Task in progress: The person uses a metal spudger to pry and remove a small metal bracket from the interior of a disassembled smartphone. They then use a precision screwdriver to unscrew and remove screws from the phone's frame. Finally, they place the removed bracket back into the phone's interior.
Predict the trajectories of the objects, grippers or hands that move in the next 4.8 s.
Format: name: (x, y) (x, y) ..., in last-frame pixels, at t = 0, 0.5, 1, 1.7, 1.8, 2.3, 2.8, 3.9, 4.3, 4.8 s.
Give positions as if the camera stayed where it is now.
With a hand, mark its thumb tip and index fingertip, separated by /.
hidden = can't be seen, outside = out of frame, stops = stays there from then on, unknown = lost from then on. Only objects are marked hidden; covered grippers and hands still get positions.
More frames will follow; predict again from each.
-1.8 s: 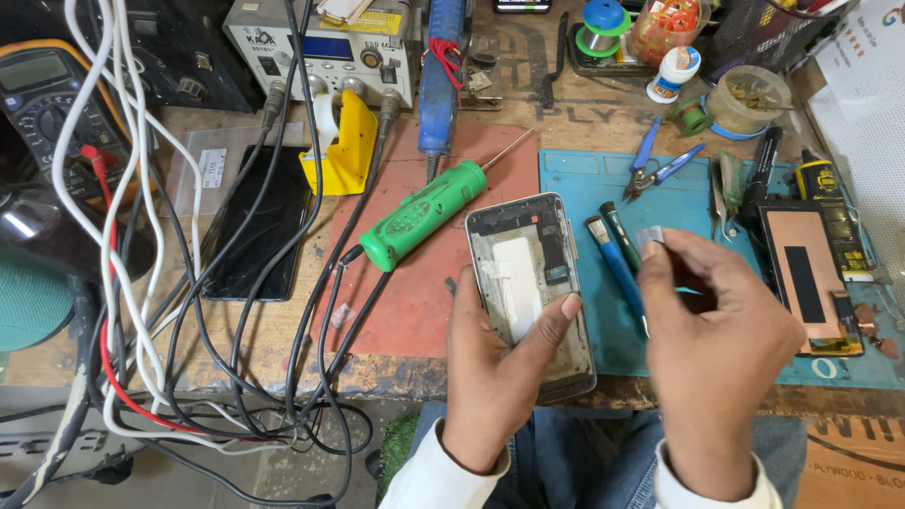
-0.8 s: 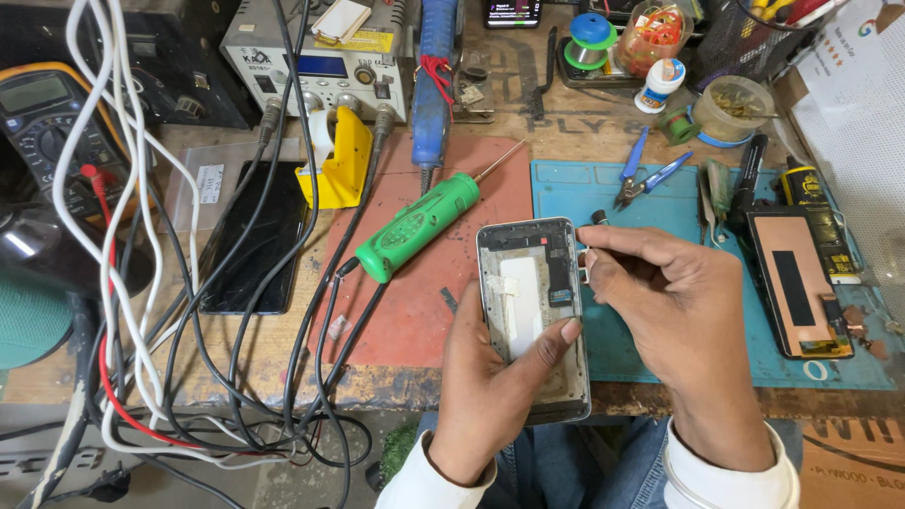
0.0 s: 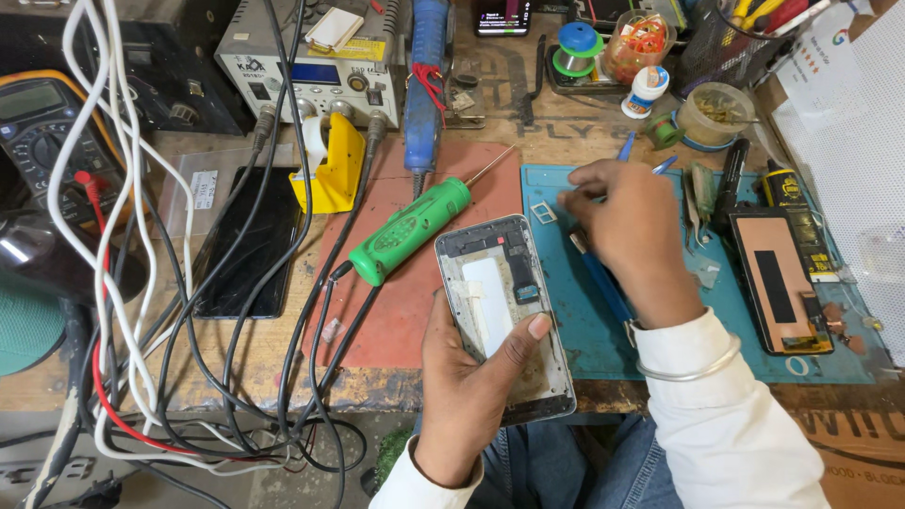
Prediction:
disassembled smartphone frame: (503, 317) (490, 311) (472, 313) (467, 328) (467, 328) (466, 317) (477, 301) (485, 321) stops
thin metal pry blade: (706, 276) (677, 285) (681, 287) (527, 329) (524, 329) (530, 328) (536, 303) (641, 281) stops
left hand: (543, 322)/(505, 282) (513, 318)/(484, 275) (486, 326)/(474, 295) (483, 329)/(478, 308) (484, 331)/(477, 307) (501, 330)/(482, 304) (512, 318)/(490, 291) (513, 318)/(501, 296) (505, 317)/(491, 294) (377, 299)/(470, 261)
right hand: (567, 195)/(579, 179) (688, 295)/(690, 263) (677, 295)/(694, 284) (545, 358)/(563, 317) (539, 357)/(556, 317) (541, 349)/(558, 314) (530, 318)/(548, 292) (540, 303)/(537, 277) (613, 210)/(606, 190) (652, 305)/(666, 266)

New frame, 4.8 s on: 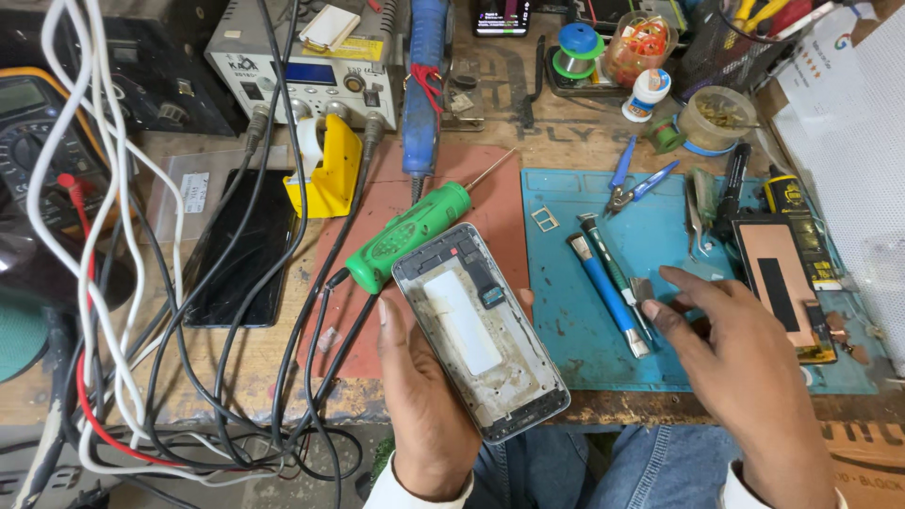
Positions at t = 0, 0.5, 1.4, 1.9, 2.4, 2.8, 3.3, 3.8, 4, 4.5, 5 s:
disassembled smartphone frame: (479, 331) (477, 331) (475, 330) (476, 331) (476, 331) (472, 331) (470, 323) (487, 344) (487, 350) (478, 344) (467, 339)
thin metal pry blade: (642, 288) (674, 292) (513, 298) (540, 298) (518, 297) (512, 300) (503, 310) (535, 313) (546, 309) (557, 329) (550, 362)
left hand: (374, 307)/(469, 266) (359, 313)/(476, 271) (385, 316)/(453, 274) (380, 312)/(473, 275) (385, 320)/(440, 272) (385, 320)/(445, 273) (396, 332)/(465, 290) (394, 318)/(467, 281) (393, 311)/(490, 290) (377, 312)/(482, 276) (367, 328)/(462, 277)
right hand: (652, 310)/(667, 271) (656, 302)/(681, 287) (529, 317)/(540, 292) (555, 320)/(566, 293) (540, 317)/(551, 290) (523, 325)/(540, 296) (507, 336)/(520, 310) (557, 331)/(561, 300) (576, 335)/(567, 307) (573, 350)/(589, 319) (567, 386)/(577, 355)

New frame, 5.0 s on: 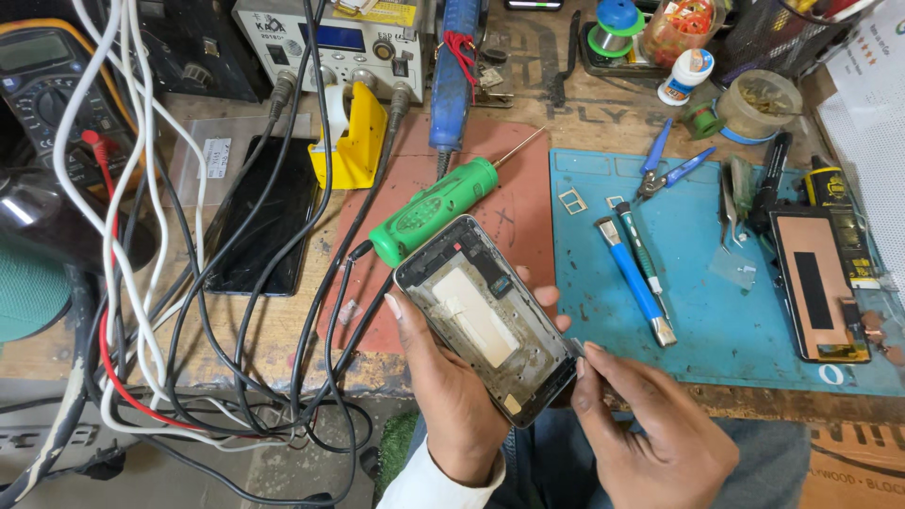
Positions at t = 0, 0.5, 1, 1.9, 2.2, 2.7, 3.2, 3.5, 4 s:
disassembled smartphone frame: (486, 321) (500, 323) (504, 329) (501, 335) (501, 337) (511, 346) (521, 349) (522, 349) (526, 366)
thin metal pry blade: (574, 348) (582, 359) (595, 372) (611, 345) (615, 353) (596, 294) (568, 271) (559, 269) (580, 282)
left hand: (386, 304)/(484, 258) (398, 295)/(514, 266) (403, 282)/(540, 280) (400, 282)/(514, 257) (398, 284)/(505, 248) (419, 289)/(523, 259) (435, 302)/(500, 240) (442, 304)/(501, 242) (436, 304)/(529, 250)
right hand: (585, 373)/(598, 343) (601, 379)/(599, 348) (627, 382)/(612, 359) (638, 361)/(635, 330) (640, 371)/(641, 337) (615, 318)/(637, 291) (576, 291)/(601, 267) (566, 288)/(589, 264) (600, 305)/(604, 277)

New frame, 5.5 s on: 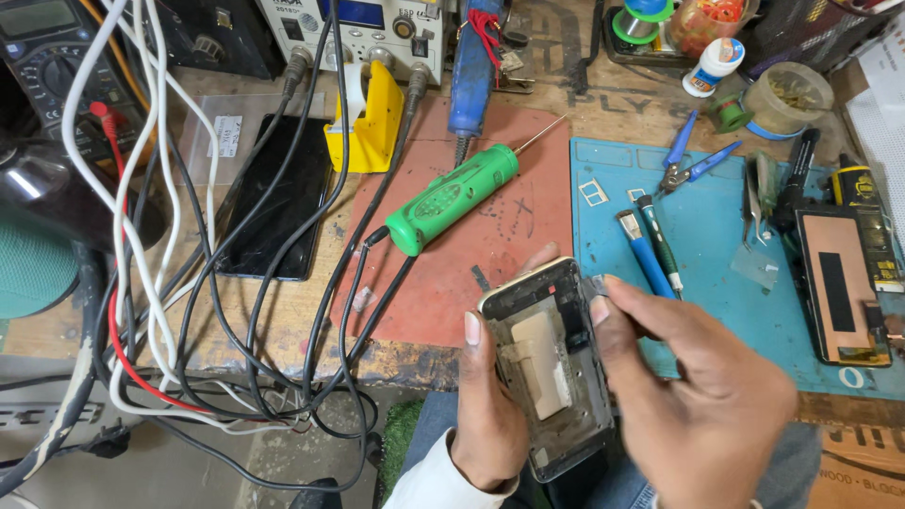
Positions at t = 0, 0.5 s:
left hand: (466, 315)/(545, 261) (455, 283)/(563, 240)
right hand: (604, 310)/(621, 280) (631, 300)/(622, 269)

